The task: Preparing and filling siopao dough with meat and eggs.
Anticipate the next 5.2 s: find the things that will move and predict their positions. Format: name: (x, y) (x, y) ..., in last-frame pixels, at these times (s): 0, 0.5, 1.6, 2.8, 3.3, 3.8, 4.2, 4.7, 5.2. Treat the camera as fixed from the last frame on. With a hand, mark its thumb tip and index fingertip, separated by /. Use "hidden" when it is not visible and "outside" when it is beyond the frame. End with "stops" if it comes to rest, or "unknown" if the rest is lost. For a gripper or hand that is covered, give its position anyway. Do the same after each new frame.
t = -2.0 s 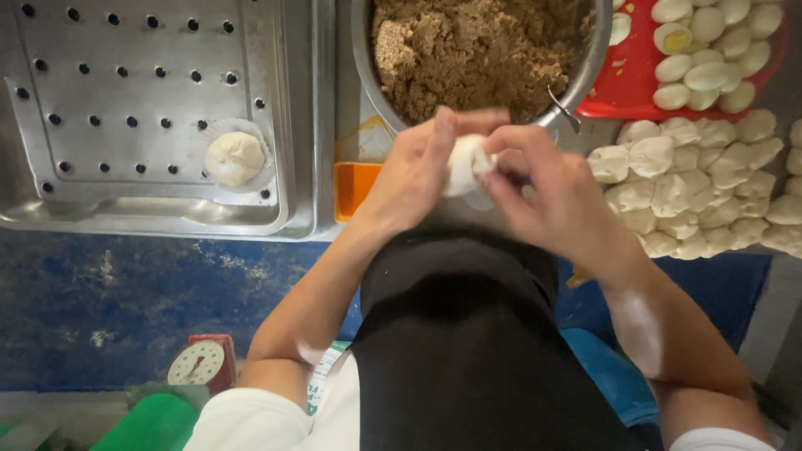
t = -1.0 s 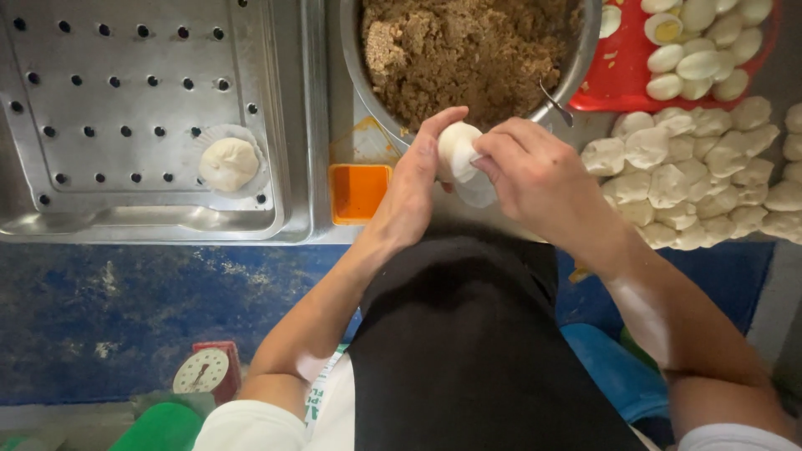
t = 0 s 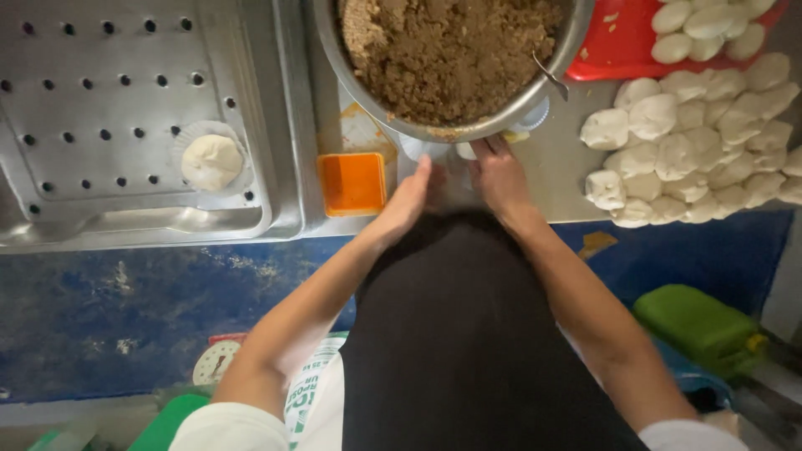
white filled siopao bun: (467, 150) (532, 193) (487, 193) stops
white siopao dough piece: (605, 189) (605, 189) (500, 159) (519, 140) (477, 111) (407, 166) (356, 163) (354, 130) (407, 65)
metal spoon: (550, 76) (550, 76) (550, 76) (550, 76) (550, 76) (541, 69) (461, 48) (387, 82) (422, 63)
white paper bun liner: (506, 202) (519, 205) (485, 213) stops
left hand: (422, 160)/(445, 171) (457, 177)/(459, 157) (458, 55)/(559, 39) (411, 81)/(439, 88) (451, 128)/(478, 126) (385, 145)/(406, 142) (363, 168)/(361, 149) (353, 132)/(354, 114) (370, 57)/(403, 46)
right hand: (470, 163)/(475, 136) (519, 200)/(557, 165) (518, 252)/(516, 214) (523, 183)/(544, 169) (545, 122)/(480, 141) (540, 66)/(556, 58) (498, 70)/(505, 63) (414, 90)/(399, 79) (461, 121)/(447, 86)

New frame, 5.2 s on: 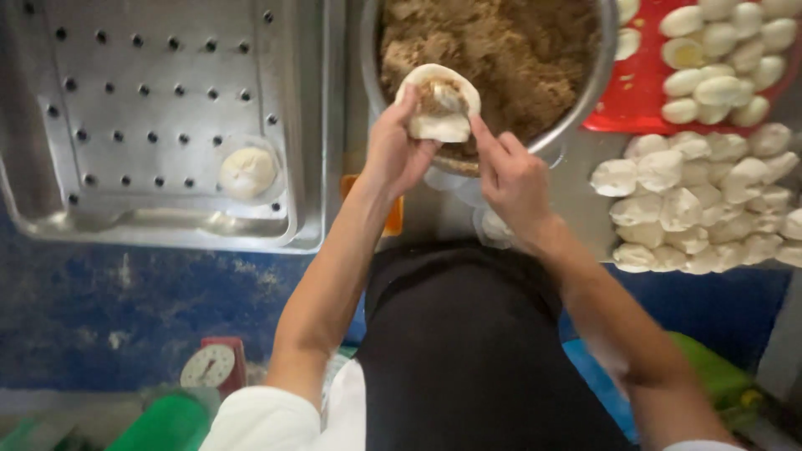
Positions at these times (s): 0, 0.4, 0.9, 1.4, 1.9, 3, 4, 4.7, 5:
white siopao dough piece: (439, 104) (446, 114) (438, 119) (452, 129) (430, 137) (489, 178) (476, 156) (494, 199) (500, 198)
metal spoon: (456, 105) (491, 111) (490, 123) (536, 106) (560, 122) stops
small boiled egg wedge: (529, 173) (529, 173) (529, 173) (529, 173) (529, 173) (497, 181) (477, 158) (489, 203) hidden
left hand: (411, 95)/(439, 89) (454, 108)/(451, 89) (455, 121)/(444, 92) (440, 115)/(450, 98) (418, 126)/(433, 113) (490, 180)/(499, 157) (486, 166)/(477, 130) (502, 208)/(505, 160) (508, 210)/(521, 174)
right hand: (485, 157)/(475, 126) (505, 159)/(506, 127) (517, 168)/(516, 137) (544, 150)/(543, 122) (607, 121)/(603, 110) (516, 198)/(519, 189) (506, 196)/(515, 176) (533, 211)/(544, 191) (520, 213)/(531, 201)

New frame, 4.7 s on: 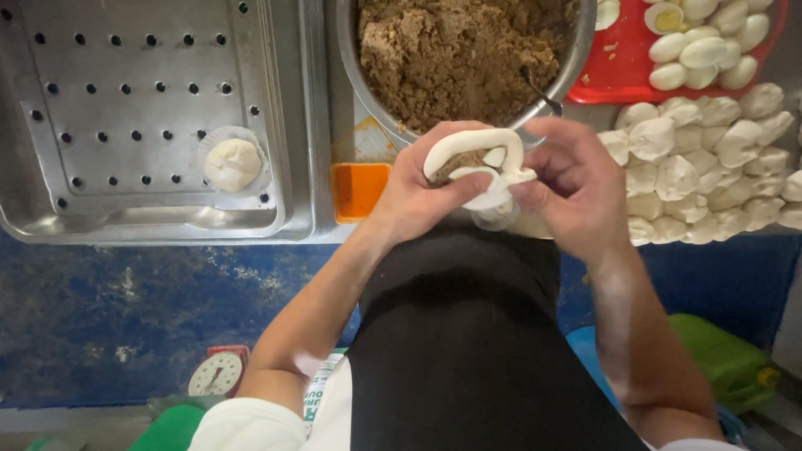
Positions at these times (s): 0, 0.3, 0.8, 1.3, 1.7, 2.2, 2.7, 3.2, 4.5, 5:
white siopao dough piece: (476, 165) (482, 164) (476, 171) (467, 157) (473, 158) (477, 149) (456, 156) (466, 168) (464, 168) (460, 182)
left hand: (485, 174)/(484, 124) (491, 176)/(501, 137) (480, 188)/(498, 159) (453, 164)/(460, 123) (466, 162)/(475, 122) (453, 143)/(471, 121) (433, 169)/(462, 124) (431, 135)/(488, 126) (448, 135)/(470, 117) (444, 111)/(500, 147)
right hand: (516, 174)/(526, 152) (504, 178)/(514, 164) (491, 187)/(495, 166) (482, 175)/(489, 165) (476, 178)/(485, 157) (476, 169)/(488, 146) (484, 175)/(486, 149) (482, 177)/(491, 151) (480, 178)/(485, 168) (460, 195)/(460, 155)

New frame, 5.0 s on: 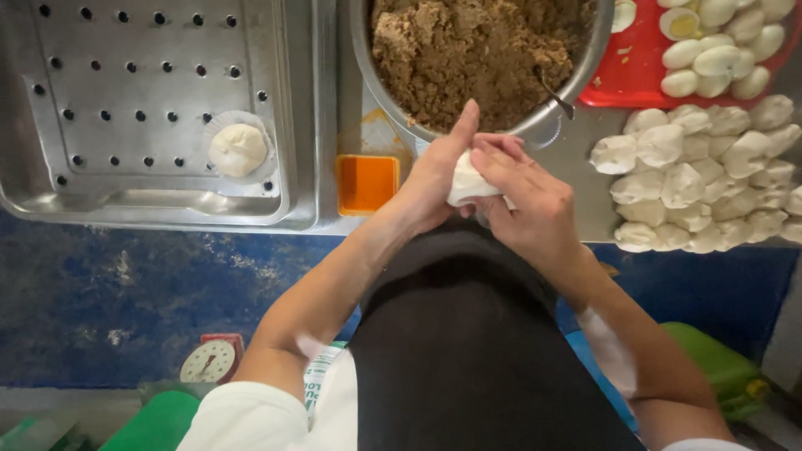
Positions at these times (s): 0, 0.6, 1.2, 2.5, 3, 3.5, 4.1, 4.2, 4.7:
white filled siopao bun: (493, 205) (493, 205) (493, 205) (508, 208) (337, 153) (194, 24) (211, 40) (206, 41) (186, 37)
white siopao dough piece: (471, 179) (474, 160) (497, 174) (557, 197) (492, 154) outside outside stops
white siopao dough piece: (659, 145) (659, 145) (659, 145) (659, 145) (659, 145) (659, 145) (659, 145) (659, 145) (629, 141)
white paper bun liner: (491, 222) (491, 222) (491, 222) hidden (370, 148) (213, 7) (215, 24) (215, 27) (216, 40)
white paper bun liner: hidden hidden (489, 153) (541, 217) (483, 177) outside outside stops
left hand: (459, 106)/(513, 146) (449, 108)/(504, 130) (420, 160)/(440, 165) (500, 226)/(496, 216) (374, 162)/(375, 152) (264, 57)/(256, 46) (260, 60)/(254, 42) (258, 59)/(250, 39) (480, 77)/(470, 19)
right hand: (471, 192)/(473, 151) (489, 193)/(497, 148) (487, 189)/(499, 159) (549, 205)/(558, 173) (488, 175)/(491, 134) outside (348, 111)/(345, 93) (435, 155)/(434, 142) (640, 146)/(653, 136)

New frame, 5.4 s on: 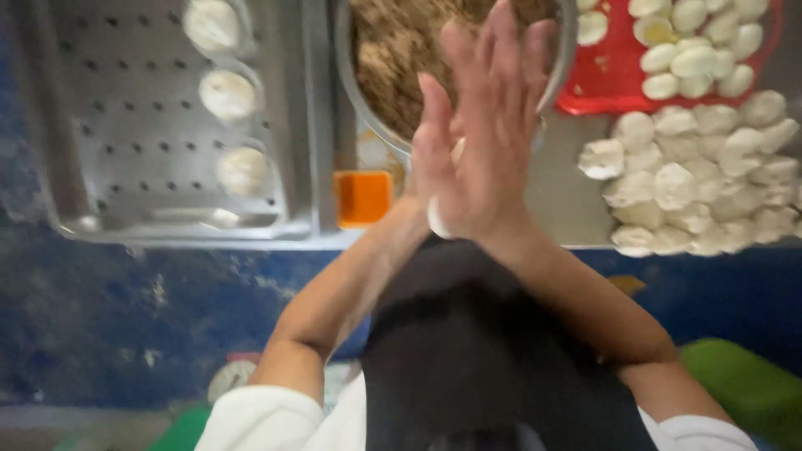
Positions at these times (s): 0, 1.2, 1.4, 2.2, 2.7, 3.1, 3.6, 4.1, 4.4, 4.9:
white siopao dough piece: (445, 200) (472, 186) (462, 204) (469, 194) (479, 210) (446, 235) (391, 200) (420, 179) (406, 126) (369, 174)
metal spoon: (527, 124) (527, 124) (527, 124) (527, 124) (522, 124) (521, 124) (425, 155) (447, 146) (454, 136) (445, 121)
left hand: (411, 89)/(491, 51) (463, 207)/(479, 203) (451, 201)/(469, 194) (451, 183)/(467, 175) (458, 184)/(483, 183) (446, 232)/(451, 214) (392, 200)/(392, 188) (402, 167)/(413, 156) (377, 119)/(400, 107) (368, 164)/(365, 153)
right hand: (447, 119)/(481, 46) (495, 205)/(456, 208) (513, 182)/(481, 194) (510, 136)/(526, 110) (518, 139)/(526, 128) (532, 143)/(536, 142) (440, 161)/(438, 161) (466, 158)/(456, 154) (484, 172)/(472, 145) (459, 135)/(454, 131)

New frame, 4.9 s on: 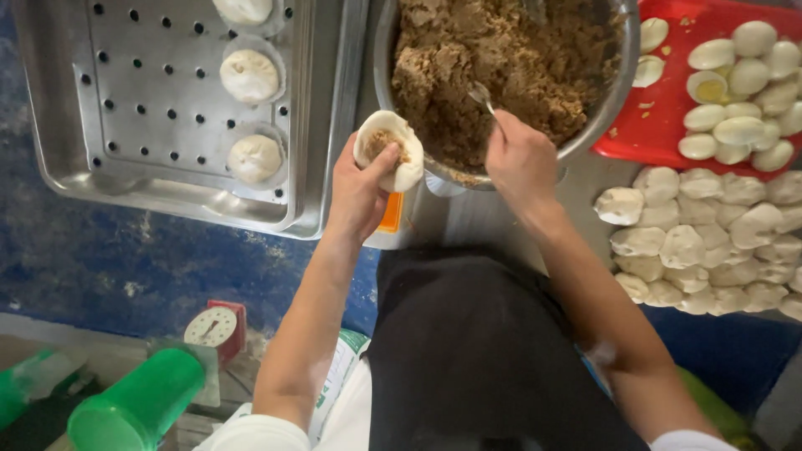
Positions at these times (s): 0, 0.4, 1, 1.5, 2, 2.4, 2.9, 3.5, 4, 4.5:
white siopao dough piece: (388, 150) (438, 137) (462, 118) (426, 147) (437, 136) (430, 143) (462, 108) (476, 124) (487, 132) (574, 163)
metal spoon: (486, 105) (495, 116) (522, 114) (506, 111) (513, 111) (488, 94) (516, 122) (541, 127) (560, 127) (560, 127)
boiled egg half: (647, 71) (647, 71) (647, 71) (647, 71) (647, 71) (647, 71) (647, 71) (647, 71) (665, 59) (642, 164)
left hand: (394, 146)/(390, 127) (428, 127)/(438, 114) (456, 106)/(457, 89) (422, 129)/(423, 118) (440, 123)/(438, 112) (430, 131)/(428, 119) (451, 93)/(461, 82) (482, 117)/(474, 101) (492, 120)/(484, 102) (583, 153)/(577, 135)
right hand: (498, 125)/(493, 118) (513, 142)/(501, 138) (545, 155)/(544, 132) (517, 110)/(511, 101) (535, 127)/(523, 121) (510, 111)/(496, 105) (526, 170)/(527, 139) (545, 159)/(546, 141) (642, 75)/(673, 34) (609, 168)/(627, 140)

